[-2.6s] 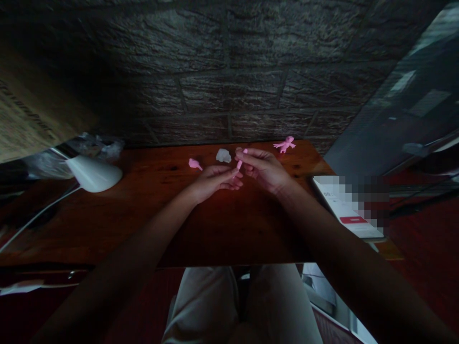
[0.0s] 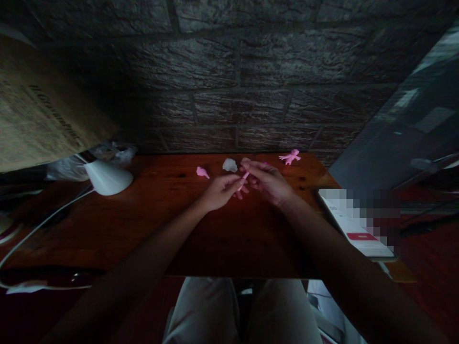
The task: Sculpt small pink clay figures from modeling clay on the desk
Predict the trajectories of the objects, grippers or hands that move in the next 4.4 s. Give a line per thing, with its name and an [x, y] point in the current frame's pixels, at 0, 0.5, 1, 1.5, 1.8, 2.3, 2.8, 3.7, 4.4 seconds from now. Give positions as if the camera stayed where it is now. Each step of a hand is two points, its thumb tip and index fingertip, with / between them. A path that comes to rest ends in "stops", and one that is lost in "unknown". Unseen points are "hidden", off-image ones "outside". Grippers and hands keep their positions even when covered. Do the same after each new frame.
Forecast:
thin pink clay strip: [245, 178] [246, 177] [244, 178] [244, 181] [242, 182] [240, 184] [239, 187] [239, 191] [238, 185]

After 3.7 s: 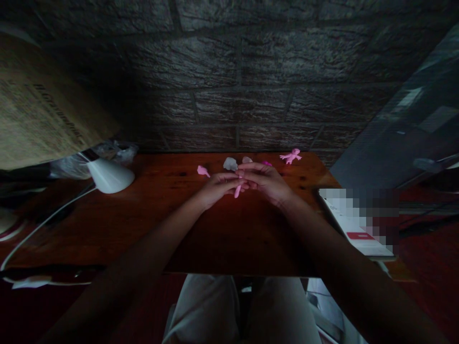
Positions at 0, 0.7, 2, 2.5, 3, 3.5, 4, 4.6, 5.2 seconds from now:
thin pink clay strip: [239, 187] [237, 182] [234, 186] [234, 184] [237, 182] [236, 185] [235, 183] [239, 173] [238, 172]
left hand: [245, 180]/[248, 179] [244, 174]/[246, 177] stops

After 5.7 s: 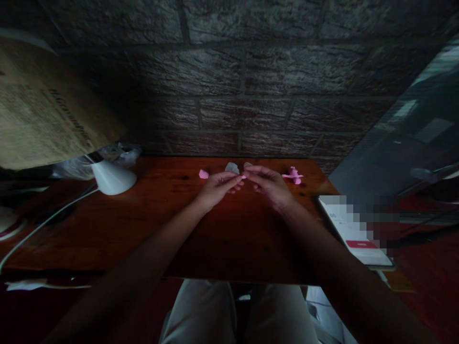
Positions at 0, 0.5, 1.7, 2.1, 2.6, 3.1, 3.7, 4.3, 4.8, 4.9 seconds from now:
thin pink clay strip: [242, 178] [241, 178] [237, 192] [237, 189] [232, 188] [239, 183] [242, 184] [239, 187] [242, 190] [242, 190]
small pink clay figure: [294, 176] [294, 176] [294, 176] [294, 176] [294, 176] [294, 176] [294, 176] [291, 170] [266, 168] [259, 168]
left hand: [243, 178]/[243, 179] [243, 179]/[244, 181] [245, 182]/[248, 183] [246, 182]/[249, 185] [245, 182]/[244, 187] [244, 180]/[244, 184] [246, 184]/[244, 190] [238, 191]/[239, 191] [239, 184]/[239, 172] [240, 181]/[235, 160]
right hand: [243, 173]/[244, 169] [242, 175]/[242, 171] [240, 177]/[239, 172] [240, 176]/[239, 171] [239, 176]/[237, 172] [241, 174]/[240, 170] [243, 174]/[241, 170] [285, 173]/[301, 164] unknown

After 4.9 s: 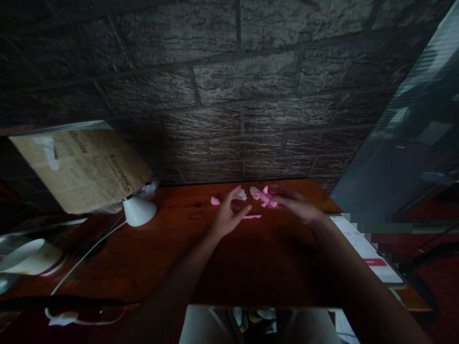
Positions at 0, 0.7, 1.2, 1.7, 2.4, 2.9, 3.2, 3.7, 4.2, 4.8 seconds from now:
small pink clay figure: [265, 198] [258, 204] [263, 198] [258, 200] [256, 202] [256, 202] [255, 201] [255, 200] [258, 198] [262, 196]
left hand: [249, 208]/[243, 189] [253, 212]/[250, 202] stops
right hand: [267, 195]/[264, 187] [262, 192]/[257, 201] [269, 182]/[260, 200] [259, 199]/[256, 196] [258, 201]/[255, 198] [257, 200]/[252, 195] [257, 199]/[252, 193] [256, 201]/[255, 194] [260, 196]/[258, 188] [265, 196]/[259, 186]

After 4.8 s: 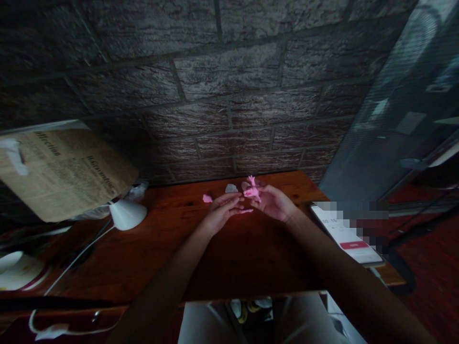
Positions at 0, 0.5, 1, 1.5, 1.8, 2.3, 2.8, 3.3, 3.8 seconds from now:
small pink clay figure: [252, 190] [247, 195] [247, 195] [247, 195] [248, 194] [248, 192] [251, 188] [279, 175] [276, 181]
right hand: [256, 190]/[250, 181] [250, 194]/[244, 188] [250, 194]/[245, 187] [250, 194]/[243, 187] [250, 192]/[245, 185] [250, 192]/[244, 183] [254, 186]/[251, 181] [276, 176]/[286, 169] [272, 183]/[280, 172]

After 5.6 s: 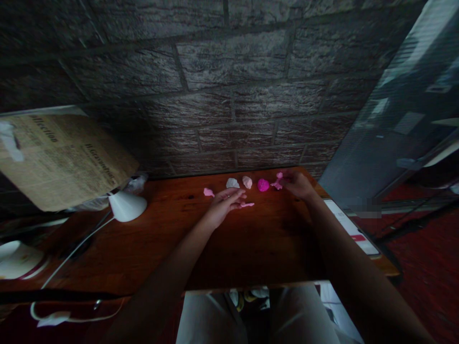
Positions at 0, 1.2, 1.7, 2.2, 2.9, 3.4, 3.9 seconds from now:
left hand: [245, 191]/[244, 193] [244, 191]/[244, 192] [245, 191]/[244, 193] [245, 192]/[244, 193] [248, 208]/[251, 204] [250, 208]/[253, 206] [249, 202]/[249, 198]

